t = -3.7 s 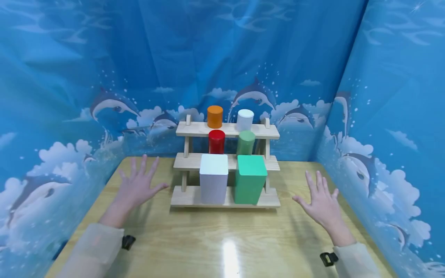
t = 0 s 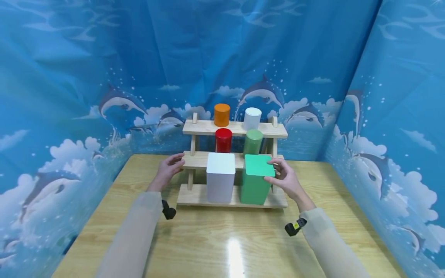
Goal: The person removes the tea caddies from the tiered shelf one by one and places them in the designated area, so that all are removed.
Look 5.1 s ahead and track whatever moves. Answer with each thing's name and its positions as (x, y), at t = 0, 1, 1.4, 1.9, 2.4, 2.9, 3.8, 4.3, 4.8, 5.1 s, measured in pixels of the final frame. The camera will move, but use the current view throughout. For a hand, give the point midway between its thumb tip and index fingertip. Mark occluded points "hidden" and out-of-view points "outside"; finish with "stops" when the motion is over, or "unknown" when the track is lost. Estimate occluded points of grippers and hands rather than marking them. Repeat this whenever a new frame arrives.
green square tea caddy: (257, 179) (260, 200) (243, 213) (224, 221) (207, 218) (188, 217) (184, 220) (183, 217) stops
right hand: (267, 169) (272, 193) (256, 205) (235, 213) (217, 213) (196, 214) (193, 217) (192, 215) (200, 212) (208, 209)

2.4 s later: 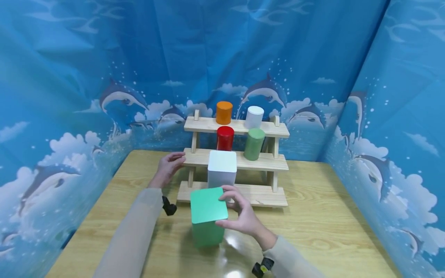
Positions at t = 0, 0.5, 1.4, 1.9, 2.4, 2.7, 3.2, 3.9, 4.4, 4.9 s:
green square tea caddy: (209, 216) (189, 214) (185, 218) (184, 215) stops
right hand: (218, 211) (198, 211) (194, 215) (193, 213) (201, 210) (209, 207) (228, 194) (241, 176) (236, 166) (227, 166)

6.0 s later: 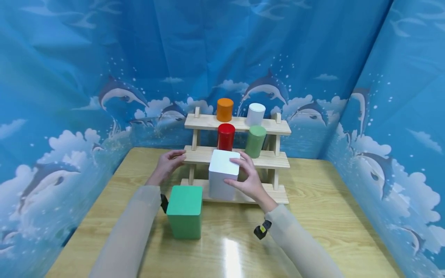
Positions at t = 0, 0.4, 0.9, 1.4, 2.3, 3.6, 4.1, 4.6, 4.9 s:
white square tea caddy: (224, 175) (225, 179) (227, 186) (229, 193) (224, 208) (220, 212) stops
right hand: (228, 170) (230, 174) (233, 183) (235, 191) (232, 206) (227, 210) (232, 207) (239, 201) (242, 197)

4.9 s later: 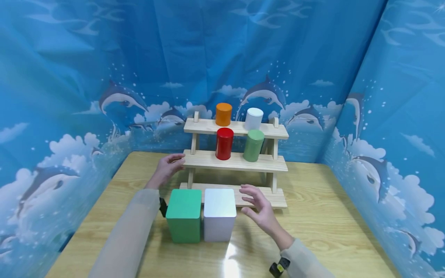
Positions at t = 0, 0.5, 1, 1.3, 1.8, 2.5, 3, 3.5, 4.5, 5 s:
right hand: (241, 200) (247, 190) (250, 183) (252, 179) (254, 171) (258, 158) (259, 148) (259, 141) (256, 140) (256, 143)

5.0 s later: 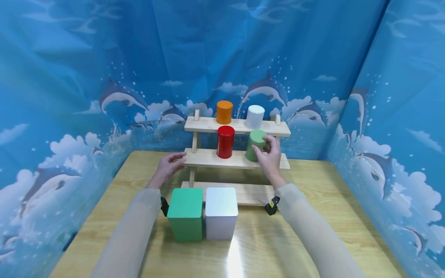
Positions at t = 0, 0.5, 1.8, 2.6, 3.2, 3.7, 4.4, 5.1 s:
light green cylindrical tea caddy: (256, 145) (253, 146) (258, 164) (260, 178) (259, 194) (254, 204) (246, 216) (245, 217)
right hand: (257, 141) (255, 144) (264, 163) (269, 179) (268, 195) (261, 206) (253, 216) (252, 217)

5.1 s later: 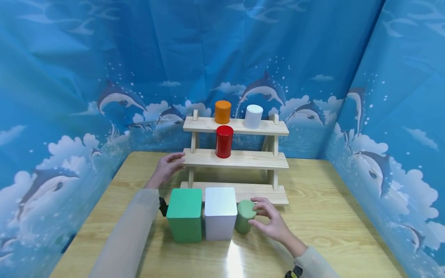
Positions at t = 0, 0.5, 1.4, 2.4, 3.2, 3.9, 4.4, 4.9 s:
right hand: (251, 217) (254, 210) (259, 189) (251, 166) (241, 152) (234, 141) (229, 137) (227, 136)

